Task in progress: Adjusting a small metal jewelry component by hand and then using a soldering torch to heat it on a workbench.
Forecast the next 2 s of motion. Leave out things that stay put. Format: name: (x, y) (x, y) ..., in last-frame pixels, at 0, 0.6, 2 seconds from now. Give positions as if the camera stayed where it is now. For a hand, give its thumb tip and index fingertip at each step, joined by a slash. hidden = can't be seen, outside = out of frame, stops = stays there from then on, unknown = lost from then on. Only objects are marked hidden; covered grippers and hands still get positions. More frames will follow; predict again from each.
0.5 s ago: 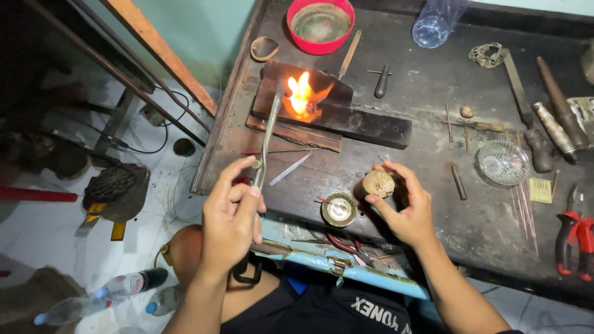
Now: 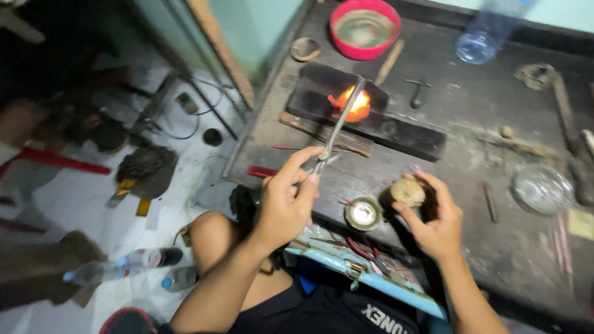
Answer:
metal soldering torch: (324, 158) (305, 160) (305, 161)
left hand: (310, 177)/(321, 150) (297, 185)/(305, 156) (297, 187)/(305, 155)

